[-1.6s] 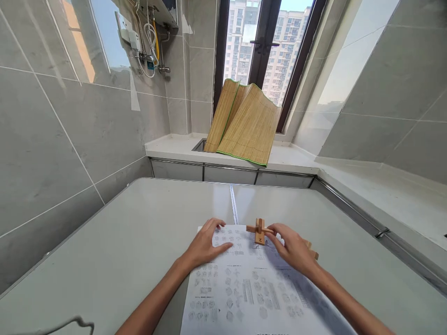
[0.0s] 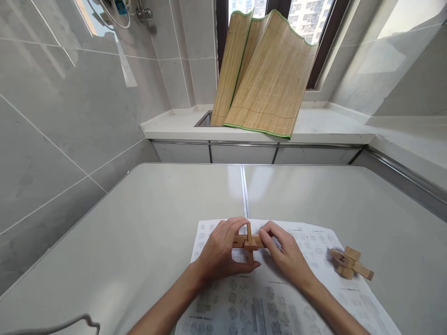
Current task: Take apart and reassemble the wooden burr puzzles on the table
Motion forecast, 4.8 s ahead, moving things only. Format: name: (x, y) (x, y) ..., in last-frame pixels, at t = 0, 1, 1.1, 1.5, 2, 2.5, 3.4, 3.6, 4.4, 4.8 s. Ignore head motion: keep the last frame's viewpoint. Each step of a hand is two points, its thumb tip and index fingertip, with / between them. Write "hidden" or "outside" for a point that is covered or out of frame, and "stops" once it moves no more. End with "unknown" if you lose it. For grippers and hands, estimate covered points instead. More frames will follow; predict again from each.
flat brown notched wooden puzzle piece: (250, 245) (249, 241) (255, 242) (232, 216) (218, 223) (205, 228) stops
flat brown wooden puzzle piece with C-shaped cutout: (246, 241) (251, 233) (250, 228) (257, 217) (254, 220) (248, 231) (248, 235) stops
flat brown wooden puzzle piece with closed slot: (249, 235) (254, 231) (256, 227) (262, 221) (259, 225) (252, 235) (260, 241) (264, 244) stops
left hand: (256, 263)/(250, 225) (261, 257)/(258, 238) (259, 255)/(258, 243) (232, 217)/(233, 218) (223, 218)/(222, 221) (234, 218)/(240, 221) (240, 225)/(241, 225) (242, 227)/(243, 231) (240, 224)/(243, 228) (239, 223)/(241, 229)
right hand: (261, 231)/(263, 244) (262, 227)/(260, 238) (263, 225)/(261, 237) (271, 220)/(268, 229) (269, 222)/(264, 228) (262, 231)/(260, 237) (263, 240)/(253, 233) (268, 240)/(255, 233) (267, 239)/(262, 233) (267, 241)/(264, 234)

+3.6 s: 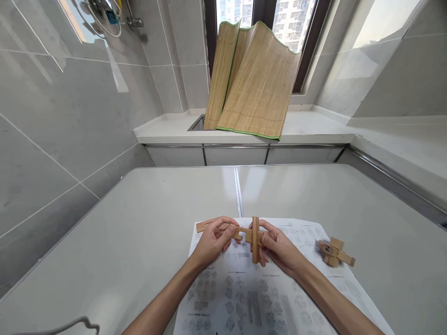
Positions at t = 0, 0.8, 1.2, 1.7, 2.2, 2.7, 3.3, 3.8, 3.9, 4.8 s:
flat brown wooden puzzle piece with C-shaped cutout: (244, 234) (245, 232) (244, 233) (244, 233) (243, 231) (237, 222) (241, 232) (242, 235) (241, 234) (238, 237)
flat brown wooden puzzle piece with closed slot: (256, 239) (258, 237) (259, 239) (260, 240) (261, 237) (259, 229) (248, 244) (245, 248) (244, 249) (249, 248)
left hand: (236, 225)/(238, 229) (234, 222)/(237, 227) (233, 221)/(235, 227) (233, 222)/(233, 227) (232, 221)/(233, 227) (227, 216)/(226, 222) (233, 232)/(234, 237) (232, 234)/(234, 237) (232, 235)/(234, 238) (212, 216)/(217, 217)
right hand: (260, 235)/(248, 231) (259, 235)/(254, 230) (259, 237)/(257, 231) (259, 236)/(259, 232) (258, 231)/(253, 227) (258, 223)/(252, 218) (248, 241)/(244, 241) (251, 245)/(245, 246) (251, 245)/(246, 246) (253, 251)/(246, 230)

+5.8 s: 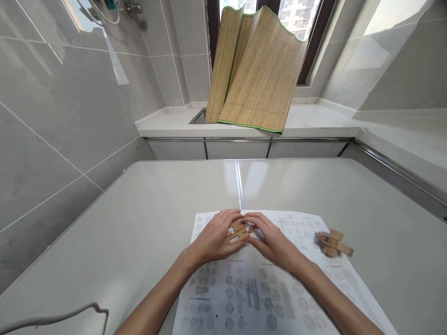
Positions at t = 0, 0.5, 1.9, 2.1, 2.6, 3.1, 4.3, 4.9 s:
flat brown notched wooden puzzle piece: (237, 224) (217, 221) (195, 217) stops
flat brown wooden puzzle piece with C-shaped cutout: (236, 230) (217, 226) (199, 225) stops
flat brown wooden puzzle piece with closed slot: (239, 236) (218, 232) (202, 234) stops
chunky light wooden burr puzzle: (334, 244) (334, 244) (334, 244) (334, 244) (321, 244) (284, 263) (245, 274) (247, 284)
left hand: (246, 243)/(248, 219) (222, 236)/(225, 214) (179, 251)/(172, 228) (176, 251)/(172, 231) (177, 252)/(175, 236) (196, 254)/(199, 245) (264, 312)/(248, 237) (268, 323)/(250, 246)
right hand: (249, 236)/(241, 222) (248, 240)/(241, 222) (340, 270)/(344, 261) (332, 251)/(339, 245) (328, 247)/(329, 245) (297, 271)/(294, 261) (261, 275)/(245, 265) (262, 285)/(249, 265)

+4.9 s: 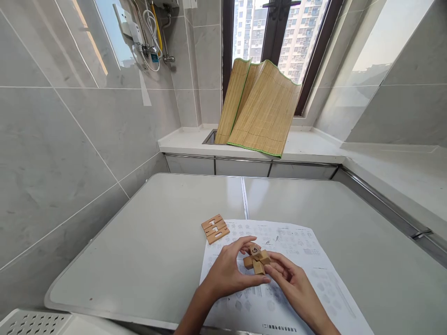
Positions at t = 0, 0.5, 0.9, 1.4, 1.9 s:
chunky light wooden burr puzzle: (257, 259) (254, 257) (255, 253) (258, 251) (256, 249)
left hand: (270, 287)/(258, 240) (268, 282)/(253, 235) (267, 280)/(255, 240) (251, 263)/(247, 240) (249, 257)/(251, 255)
right hand: (266, 264)/(257, 255) (263, 261)/(255, 253) (268, 255)/(259, 249) (275, 258)/(268, 252) (269, 257)/(261, 254)

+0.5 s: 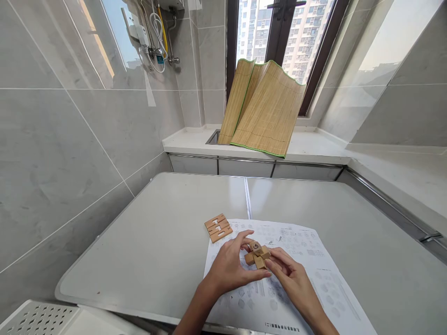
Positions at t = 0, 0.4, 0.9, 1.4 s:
left hand: (271, 280)/(256, 235) (270, 279)/(258, 239) (254, 262)/(250, 239) (252, 256)/(255, 253)
right hand: (267, 260)/(259, 252) (271, 254)/(263, 248) (279, 258)/(271, 251) (272, 257)/(264, 254)

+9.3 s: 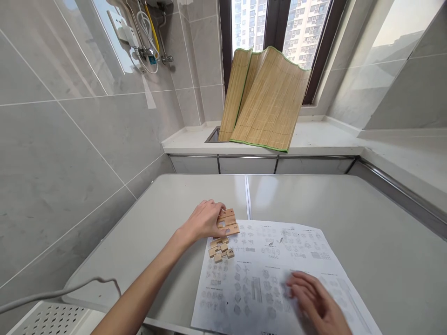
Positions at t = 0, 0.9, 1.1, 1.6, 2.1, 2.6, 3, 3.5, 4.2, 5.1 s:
flat brown notched wooden puzzle piece: (226, 213) (271, 238) (271, 240) (263, 241) (265, 252) (269, 265) (255, 270) (258, 270) (242, 264) (254, 273)
flat brown wooden puzzle piece with C-shaped cutout: (228, 221) (272, 256) (274, 260) (285, 261) (296, 268) (278, 273) (271, 274) (266, 276) (265, 264) (275, 268)
flat brown wooden puzzle piece with closed slot: (230, 230) (278, 269) (279, 275) (293, 280) (303, 287) (282, 286) (279, 283) (272, 286) (270, 265) (272, 268)
left hand: (226, 232)/(225, 215) (266, 246)/(263, 246) (267, 247)/(267, 250) (265, 251)/(266, 259) (269, 270)/(260, 276) (276, 269)/(273, 283) (256, 269)/(260, 276) (259, 275)/(266, 282) (248, 261)/(253, 273) (261, 273)/(261, 290)

